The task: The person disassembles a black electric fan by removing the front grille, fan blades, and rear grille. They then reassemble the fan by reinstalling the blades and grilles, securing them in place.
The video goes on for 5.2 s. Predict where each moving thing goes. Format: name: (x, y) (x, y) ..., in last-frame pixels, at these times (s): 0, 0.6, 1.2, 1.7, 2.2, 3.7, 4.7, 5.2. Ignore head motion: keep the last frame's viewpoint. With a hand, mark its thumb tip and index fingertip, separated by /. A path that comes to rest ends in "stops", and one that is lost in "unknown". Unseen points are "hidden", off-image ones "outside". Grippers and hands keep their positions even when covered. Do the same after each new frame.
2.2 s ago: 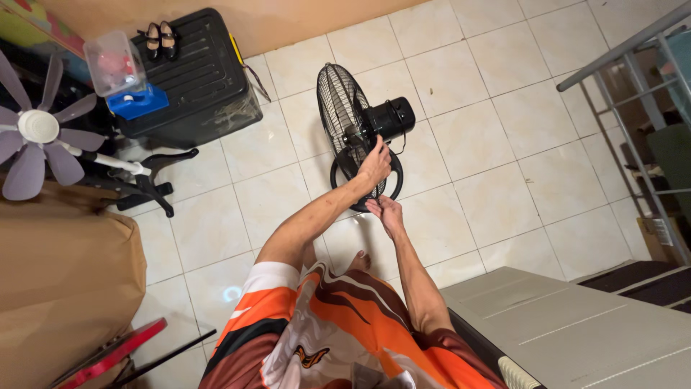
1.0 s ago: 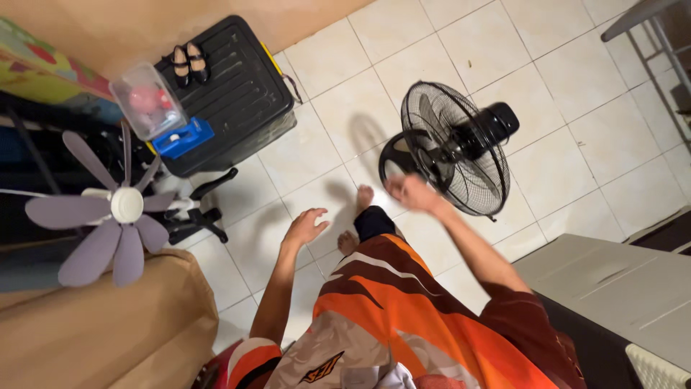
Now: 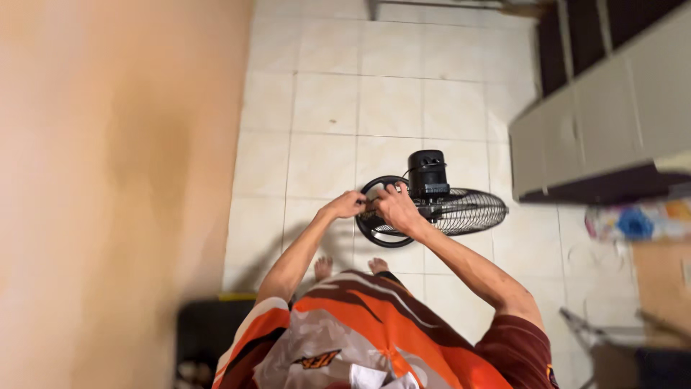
black wire front fan grille: (441, 219) (447, 218) (443, 218) (439, 214) (449, 218) (437, 218) (419, 218) (419, 218)
left hand: (366, 208)/(363, 206) (367, 211)/(363, 207) (370, 208)/(359, 209) (364, 204)/(360, 207) (367, 207)/(361, 211) (373, 215)/(381, 210) (367, 208)/(374, 202) (344, 211)/(360, 204)
right hand: (379, 213)/(378, 207) (384, 211)/(381, 206) (379, 209)/(381, 207) (379, 213)/(376, 204) (391, 229)/(384, 217) (427, 220)/(418, 208) (450, 216)/(444, 212) (476, 219)/(455, 213)

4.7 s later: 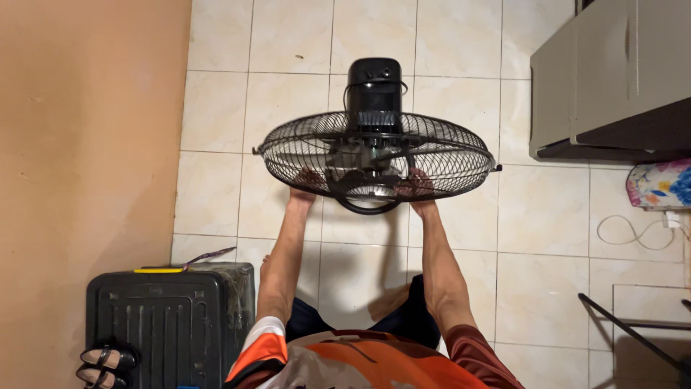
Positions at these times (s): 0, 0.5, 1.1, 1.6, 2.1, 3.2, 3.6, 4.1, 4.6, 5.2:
black wire front fan grille: (376, 171) (373, 170) (365, 159) (362, 158) (375, 201) outside outside outside outside outside
left hand: (302, 157)/(313, 149) (266, 158)/(296, 151) (270, 156)/(295, 155) (266, 142)/(293, 139) (276, 180)/(305, 173) outside outside outside outside outside
right hand: (419, 168)/(412, 163) (453, 172)/(428, 164) (450, 182)/(425, 173) (454, 163)/(421, 163) (472, 191)/(437, 189) outside outside outside outside outside

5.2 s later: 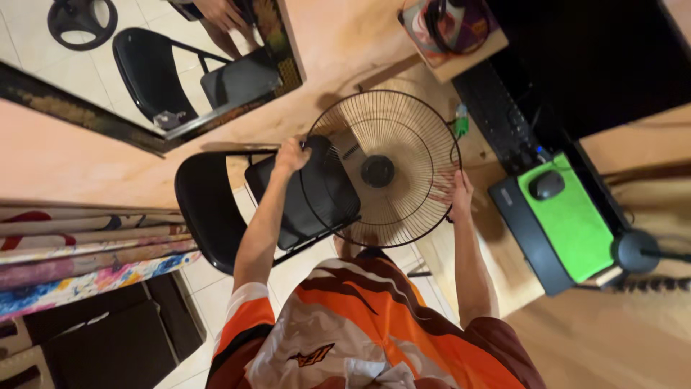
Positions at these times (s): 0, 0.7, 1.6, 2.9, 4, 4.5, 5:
black wire front fan grille: (378, 170) (365, 162) (327, 274) hidden hidden hidden hidden
left hand: (309, 151)/(303, 140) (305, 154)/(299, 142) outside outside outside outside outside
right hand: (458, 168)/(447, 167) (433, 162)/(438, 154) (169, 357)/(161, 357) outside outside outside outside

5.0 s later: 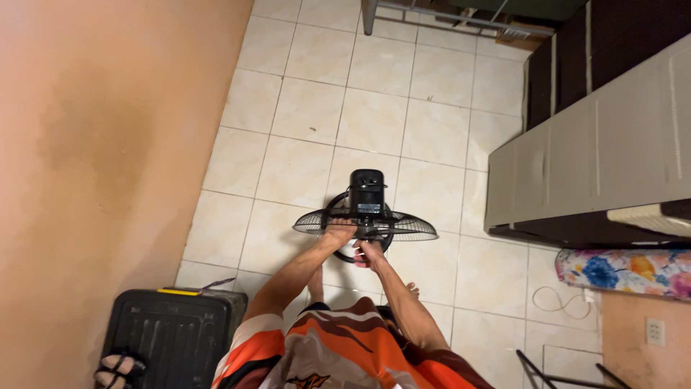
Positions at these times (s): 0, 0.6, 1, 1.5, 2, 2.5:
left hand: (358, 226)/(356, 224) (357, 229)/(360, 221) (352, 234)/(352, 226) (361, 241)/(365, 219) stops
right hand: (355, 241)/(353, 243) (351, 240)/(358, 245) (367, 233)/(358, 239) (373, 235)/(365, 235) stops

